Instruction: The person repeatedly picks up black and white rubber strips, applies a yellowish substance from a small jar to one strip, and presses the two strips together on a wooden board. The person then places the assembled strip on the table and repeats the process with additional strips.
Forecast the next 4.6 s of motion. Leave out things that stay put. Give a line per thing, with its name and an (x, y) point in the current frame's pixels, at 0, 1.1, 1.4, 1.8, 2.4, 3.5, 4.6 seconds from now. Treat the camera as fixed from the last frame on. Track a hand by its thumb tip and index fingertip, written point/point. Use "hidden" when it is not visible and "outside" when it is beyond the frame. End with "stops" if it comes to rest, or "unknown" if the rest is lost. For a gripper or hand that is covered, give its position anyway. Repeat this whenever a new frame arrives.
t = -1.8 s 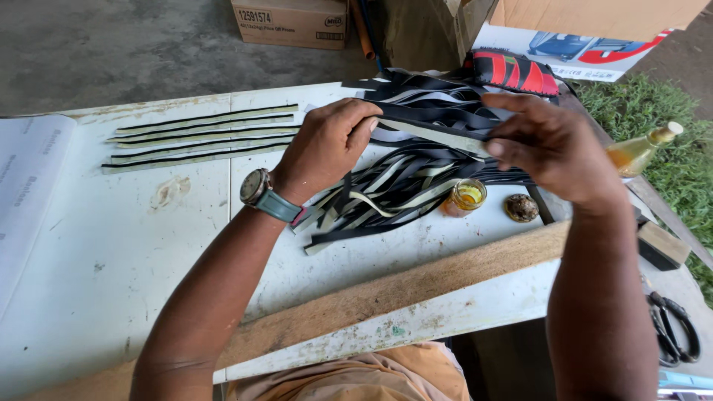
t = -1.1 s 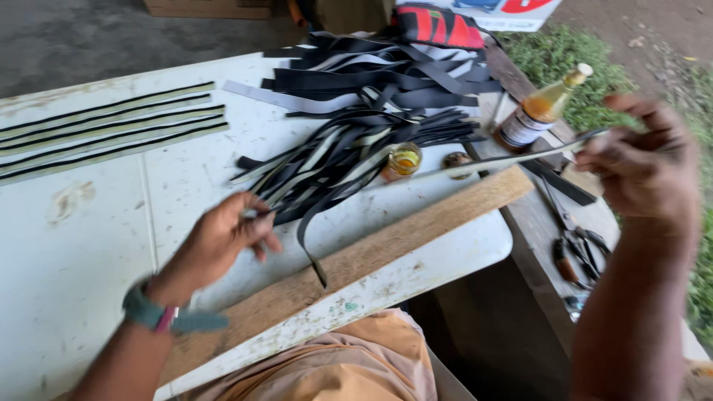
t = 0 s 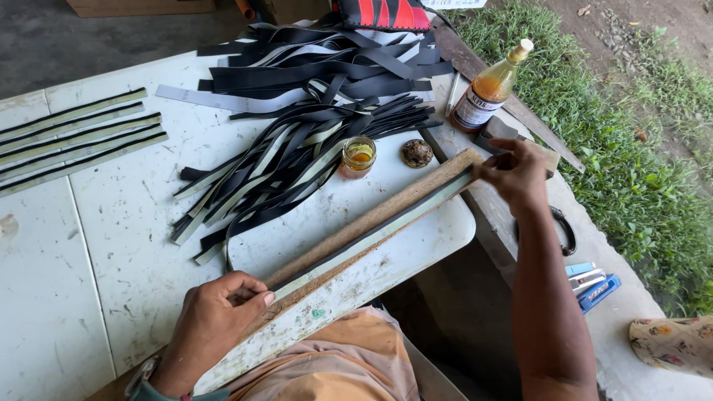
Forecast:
left hand: (271, 296)/(263, 292) (268, 295)/(266, 292) (270, 297)/(266, 286) (265, 294)/(259, 282) (263, 297)/(256, 291) (264, 299)/(264, 289) (258, 292)/(254, 278)
right hand: (479, 168)/(492, 144) (386, 155)/(356, 157) (394, 163)/(358, 158) (473, 207)/(463, 141) (475, 215)/(468, 160) (398, 170)/(371, 148) (412, 283)/(399, 206)

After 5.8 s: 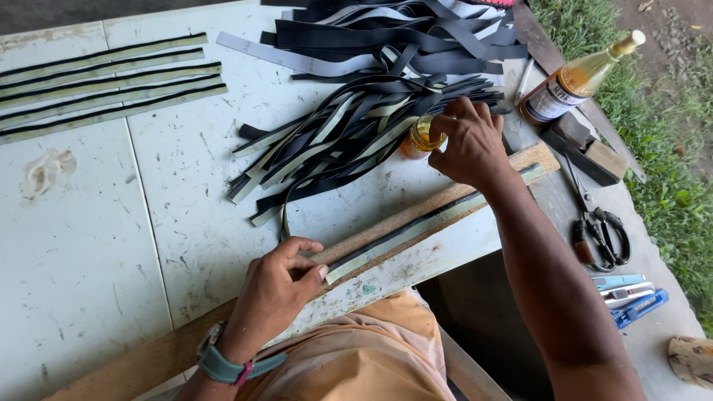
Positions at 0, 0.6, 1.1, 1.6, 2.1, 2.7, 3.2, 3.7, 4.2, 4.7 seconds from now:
black and pale green rubber strip: (432, 223) (431, 216) (428, 218) (432, 215) (425, 213) (404, 232) (404, 232) (415, 214) (430, 211) (425, 212)
left hand: (325, 268)/(320, 249) (321, 267)/(311, 241) (319, 268)/(308, 240) (289, 260)/(280, 237) (299, 270)/(293, 251) (267, 271)/(259, 253) (263, 275)/(254, 257) (269, 265)/(260, 246) (278, 263)/(272, 247) (305, 264)/(302, 250)
right hand: (437, 160)/(435, 142) (434, 303)/(426, 206) (391, 320)/(379, 229) (354, 325)/(342, 253) (385, 287)/(367, 232) (452, 157)/(419, 138) (453, 161)/(416, 147) (397, 306)/(367, 229) (350, 315)/(326, 255) (351, 304)/(331, 262)

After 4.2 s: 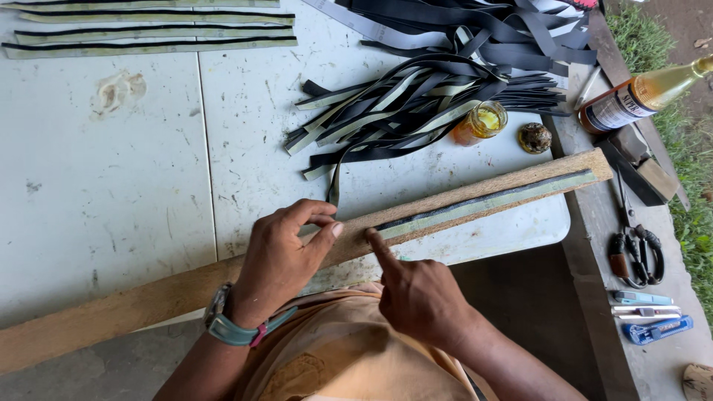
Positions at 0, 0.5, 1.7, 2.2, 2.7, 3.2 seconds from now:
black and pale green rubber strip: (482, 204) (479, 204) (341, 150) (236, 88) (198, 79) (166, 72)
left hand: (336, 229)/(331, 213) (357, 234)/(356, 221) (235, 152)/(223, 123) (107, 94)/(88, 71) (46, 87)/(31, 65) (1, 79)/outside
right hand: (392, 293)/(376, 230) (395, 282)/(381, 237) (431, 162)/(401, 100) (339, 77)/(319, 33) (332, 87)/(312, 23) (310, 86)/(284, 23)

